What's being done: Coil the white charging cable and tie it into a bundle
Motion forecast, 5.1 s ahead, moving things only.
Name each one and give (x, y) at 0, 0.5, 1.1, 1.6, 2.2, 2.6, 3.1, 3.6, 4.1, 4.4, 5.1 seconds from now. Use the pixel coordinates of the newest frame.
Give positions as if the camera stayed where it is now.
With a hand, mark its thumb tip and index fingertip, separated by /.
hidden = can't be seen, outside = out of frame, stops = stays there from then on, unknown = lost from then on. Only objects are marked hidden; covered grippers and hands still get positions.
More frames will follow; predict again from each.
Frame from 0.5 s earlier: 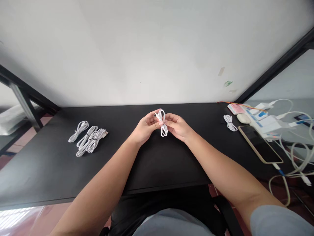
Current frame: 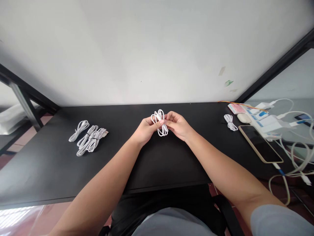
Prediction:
coiled white charging cable: (160, 123) (157, 122) (155, 122) (143, 118) (106, 141) (103, 140) (100, 143) stops
left hand: (164, 121)/(165, 121) (162, 117)/(161, 122) (155, 111)/(157, 121) (152, 112)/(149, 121) (111, 143)/(103, 141) (107, 143)/(99, 138) (159, 127)/(154, 116) stops
right hand: (163, 121)/(169, 120) (161, 121)/(164, 121) (160, 124)/(158, 123) (164, 119)/(164, 119) (163, 121)/(162, 122) (163, 122)/(162, 123) (165, 121)/(163, 118) (161, 126)/(166, 114) (162, 125)/(166, 114) (162, 125)/(167, 114) (166, 123)/(170, 113)

